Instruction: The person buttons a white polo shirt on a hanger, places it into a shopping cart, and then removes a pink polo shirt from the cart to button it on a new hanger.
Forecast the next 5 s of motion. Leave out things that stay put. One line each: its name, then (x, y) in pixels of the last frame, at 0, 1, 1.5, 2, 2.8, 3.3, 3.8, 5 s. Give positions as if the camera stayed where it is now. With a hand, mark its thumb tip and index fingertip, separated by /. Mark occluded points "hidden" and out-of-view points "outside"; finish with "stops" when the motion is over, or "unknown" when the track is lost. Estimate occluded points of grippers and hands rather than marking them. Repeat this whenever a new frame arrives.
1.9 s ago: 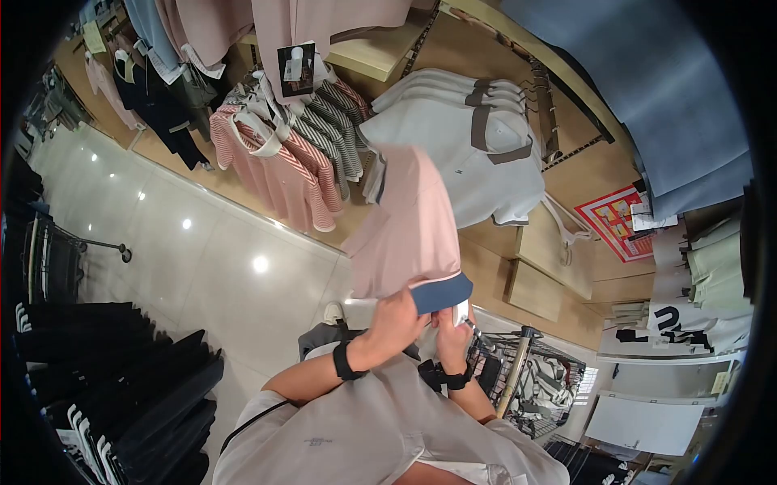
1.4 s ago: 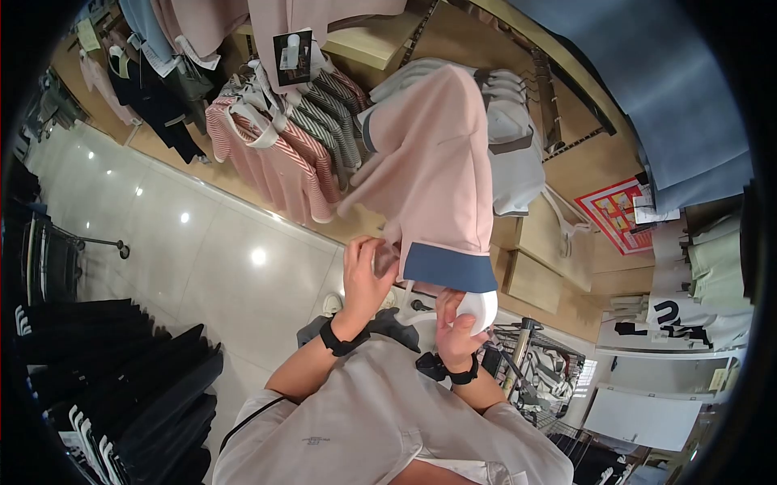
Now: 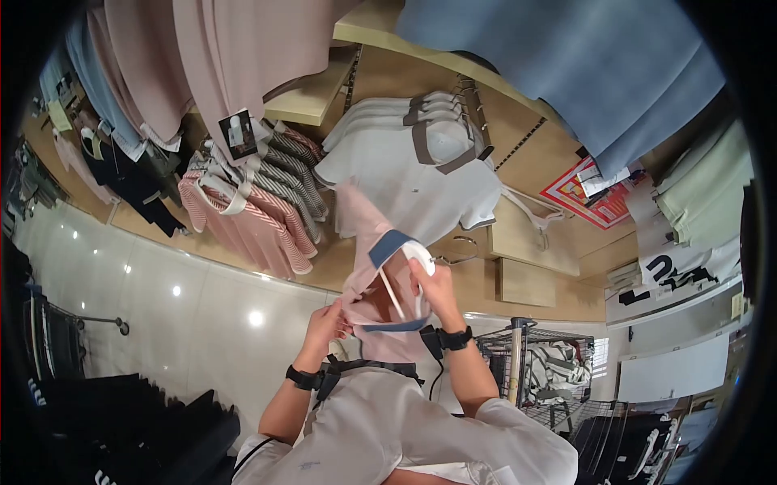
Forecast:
pink polo shirt with blue collar: (379, 285) (394, 251) (435, 234) (443, 233) (448, 238) (443, 241) (450, 238) (453, 238)
white plastic hanger: (416, 257) (459, 194) (441, 197) (452, 193) stops
left hand: (344, 305)/(338, 307) (330, 248)/(318, 244) (411, 268)/(384, 248) (413, 228)/(407, 227) (443, 258)/(441, 248) (428, 261)/(424, 264) (438, 263)/(433, 267) (435, 264)/(425, 270)
right hand: (412, 259)/(414, 282) (469, 196)/(476, 196) (455, 198)/(461, 196) (493, 236)/(502, 234) (441, 258)/(437, 256) (442, 268)/(438, 272) (448, 267)/(448, 265) (453, 267)/(454, 261)

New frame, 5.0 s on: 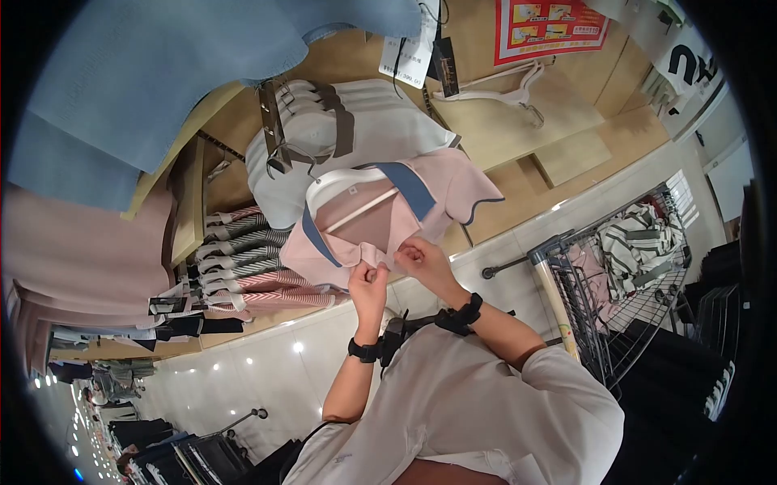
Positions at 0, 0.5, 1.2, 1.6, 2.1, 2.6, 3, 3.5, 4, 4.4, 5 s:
left hand: (381, 264)/(375, 276) (380, 259)/(380, 261) (388, 256)/(390, 260) (389, 257)/(390, 262) (390, 257)/(392, 263) (385, 257)/(379, 260) (372, 235)/(370, 247) (375, 233)/(375, 245) (384, 245)/(388, 250) (386, 249)/(388, 255) (378, 242)/(379, 248)

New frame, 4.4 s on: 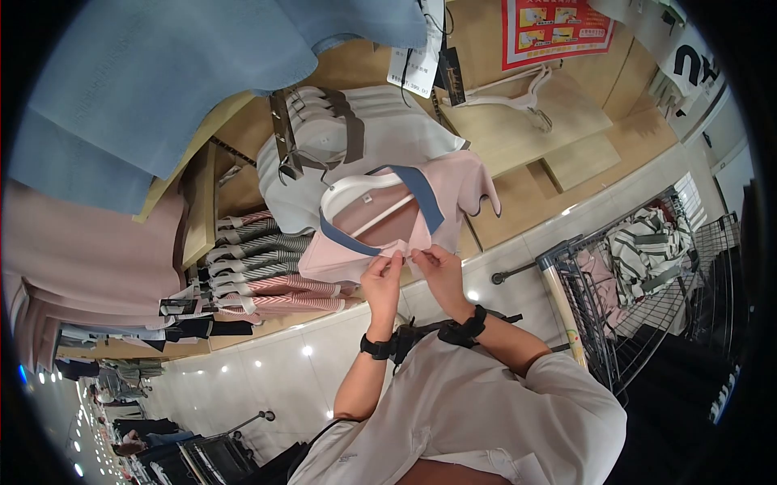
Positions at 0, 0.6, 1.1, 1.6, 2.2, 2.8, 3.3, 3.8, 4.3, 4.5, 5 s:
left hand: (396, 254)/(398, 260) (389, 248)/(389, 253) (400, 252)/(396, 253) (401, 256)/(400, 257) (404, 259)/(398, 254) (390, 256)/(379, 246) (389, 244)/(385, 241) (392, 247)/(391, 242) (401, 251)/(390, 249) (392, 251)/(379, 252) (391, 253)/(373, 253)
right hand: (415, 253)/(415, 256) (414, 250)/(411, 251) (412, 250)/(411, 253) (411, 255)/(410, 254) (408, 255)/(412, 253) (421, 244)/(422, 240) (402, 245)/(403, 239) (400, 253)/(402, 243) (404, 258)/(400, 245) (406, 262)/(400, 251) (471, 227)/(467, 220)

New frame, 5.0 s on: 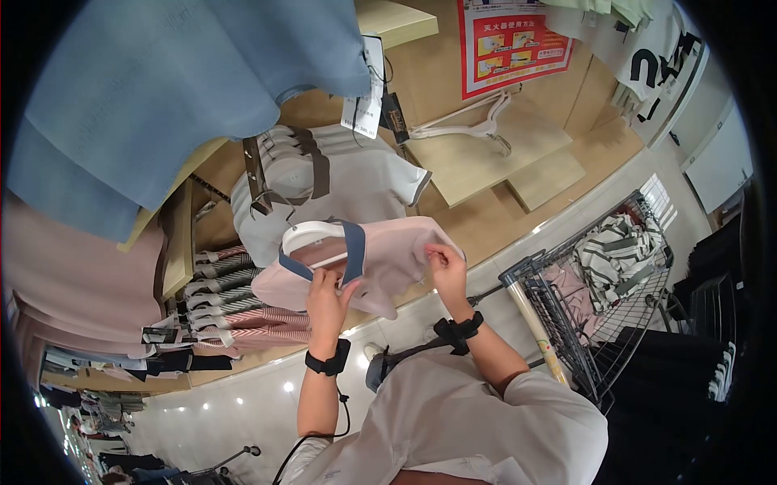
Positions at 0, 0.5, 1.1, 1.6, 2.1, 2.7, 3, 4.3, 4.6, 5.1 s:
left hand: (356, 281)/(340, 282) (355, 283)/(345, 284) (292, 270)/(259, 250) (282, 274)/(272, 267) (285, 301)/(279, 294) (279, 308)/(270, 306) (284, 313)/(277, 310) (300, 353)/(307, 356) stops
right hand: (433, 253)/(428, 247) (440, 245)/(443, 234) (430, 222)/(432, 211) (441, 232)/(445, 227) (442, 218)/(447, 218) (444, 221)/(447, 219) (448, 224)/(450, 220) (447, 228)/(455, 226) stops

